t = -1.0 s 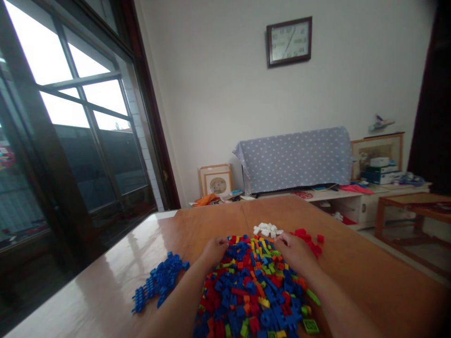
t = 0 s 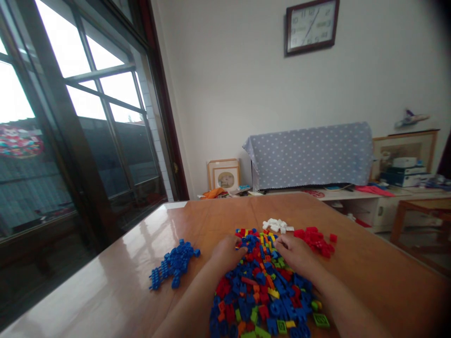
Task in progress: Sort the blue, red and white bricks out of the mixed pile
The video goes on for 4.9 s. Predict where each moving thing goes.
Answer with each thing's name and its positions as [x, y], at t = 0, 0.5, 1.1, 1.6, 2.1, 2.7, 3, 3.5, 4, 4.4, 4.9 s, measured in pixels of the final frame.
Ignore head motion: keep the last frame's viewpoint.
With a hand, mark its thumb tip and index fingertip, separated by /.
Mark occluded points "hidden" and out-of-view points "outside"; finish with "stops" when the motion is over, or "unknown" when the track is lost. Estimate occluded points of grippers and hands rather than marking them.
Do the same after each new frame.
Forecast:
blue brick: hidden hidden [247, 250] [218, 240] hidden hidden hidden hidden hidden hidden hidden
left hand: [245, 250]/[244, 245] [244, 250]/[247, 245] [249, 247]/[249, 246] [220, 241]/[220, 237] [175, 246]/[175, 243] [178, 250]/[180, 248] [184, 251]/[186, 245] [232, 258]/[234, 259] [199, 251]/[200, 247] [185, 252]/[186, 245] [222, 275]/[227, 265]
right hand: [276, 243]/[281, 253] [272, 247]/[276, 255] [251, 261]/[252, 258] [256, 260]/[254, 255] [255, 257]/[253, 249] [241, 251]/[240, 243] [237, 251]/[237, 244] [231, 263]/[232, 260] [242, 250]/[243, 243] [251, 244]/[252, 240] [251, 252]/[250, 255]

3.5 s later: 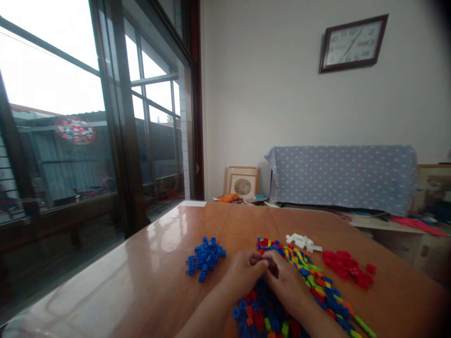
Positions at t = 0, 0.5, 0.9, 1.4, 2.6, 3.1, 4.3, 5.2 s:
left hand: [265, 262]/[265, 263] [229, 250]/[229, 246] [214, 248]/[213, 241] [252, 276]/[257, 268] [253, 271]/[256, 260] [210, 248]/[210, 244] [255, 279]/[262, 271] [217, 248]/[217, 240]
right hand: [263, 266]/[262, 264] [274, 256]/[273, 250] [284, 252]/[282, 249] [282, 260]/[280, 263] [262, 267]/[259, 264] [280, 254]/[278, 257] [272, 276]/[267, 275] [277, 267]/[271, 262]

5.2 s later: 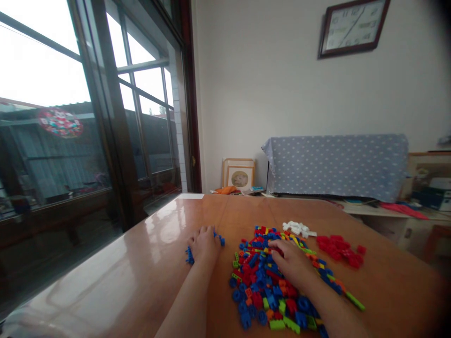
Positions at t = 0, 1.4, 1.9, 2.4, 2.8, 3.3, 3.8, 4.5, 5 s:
red brick: hidden hidden hidden hidden hidden hidden hidden [243, 254] [222, 232]
left hand: [216, 237]/[216, 229] [262, 263]/[264, 256] [225, 235]/[224, 231] [257, 251]/[257, 244] [253, 249]/[255, 248] [209, 232]/[209, 235] [234, 248]/[238, 246] [242, 262]/[246, 256] [222, 236]/[223, 234]
right hand: [275, 252]/[269, 247] [272, 258]/[266, 253] [272, 252]/[268, 246] [268, 254]/[264, 244] [264, 257]/[259, 239] [275, 246]/[272, 237] [275, 262]/[272, 263] [273, 257]/[270, 257] [275, 246]/[274, 246]

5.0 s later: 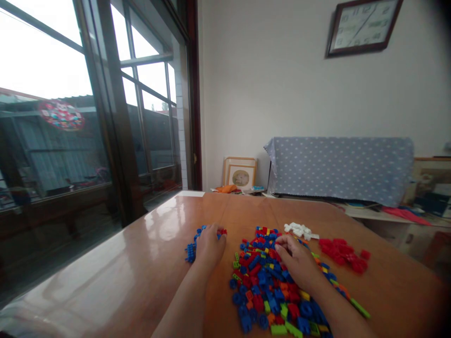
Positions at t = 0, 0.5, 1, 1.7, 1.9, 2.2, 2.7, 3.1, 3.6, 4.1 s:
red brick: [223, 232] [229, 236] [246, 244] [259, 251] [251, 248] [247, 245] [262, 249] [310, 223] [343, 251] hidden
left hand: [223, 236]/[224, 233] [230, 240]/[230, 237] [248, 249]/[248, 246] [261, 255]/[262, 250] [253, 254]/[254, 250] [249, 250]/[250, 247] [263, 260]/[267, 252] [257, 251]/[259, 248] stops
right hand: [277, 248]/[276, 248] [279, 252]/[275, 245] [279, 246]/[274, 239] [281, 246]/[279, 242] [277, 251]/[274, 250] [277, 249]/[273, 245] [266, 253]/[262, 249] [312, 225]/[311, 222] [342, 246]/[346, 246] [338, 244]/[335, 243]

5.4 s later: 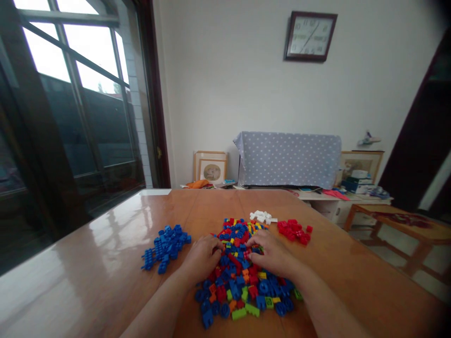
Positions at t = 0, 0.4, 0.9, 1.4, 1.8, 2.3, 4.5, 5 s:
pile of mixed bricks: [245, 272] [245, 272] [245, 272] [245, 272] [249, 270] [241, 264] [247, 269] [250, 270]
left hand: [219, 251]/[224, 252] [227, 255]/[230, 252] [227, 257]/[230, 258] [213, 247]/[217, 245] [247, 291]/[240, 247] [248, 298]/[250, 258] [252, 312]/[248, 254] [251, 314]/[247, 254]

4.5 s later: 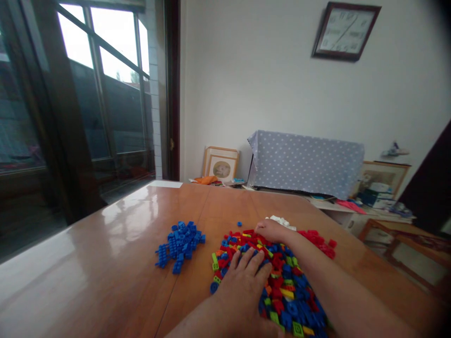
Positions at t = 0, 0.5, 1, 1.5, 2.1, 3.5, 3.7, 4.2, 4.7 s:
pile of mixed bricks: [271, 282] [275, 283] [273, 282] [275, 284] [276, 285] [278, 288] stops
red brick: hidden hidden hidden hidden hidden hidden [273, 249] [321, 239] hidden
right hand: [254, 231]/[257, 236] [283, 230]/[276, 231] [267, 228]/[270, 235] [265, 239]/[260, 240] [280, 242]/[277, 244] [273, 251]/[270, 253] [275, 247]/[274, 250] [320, 235]/[315, 238] [307, 233]/[302, 231]

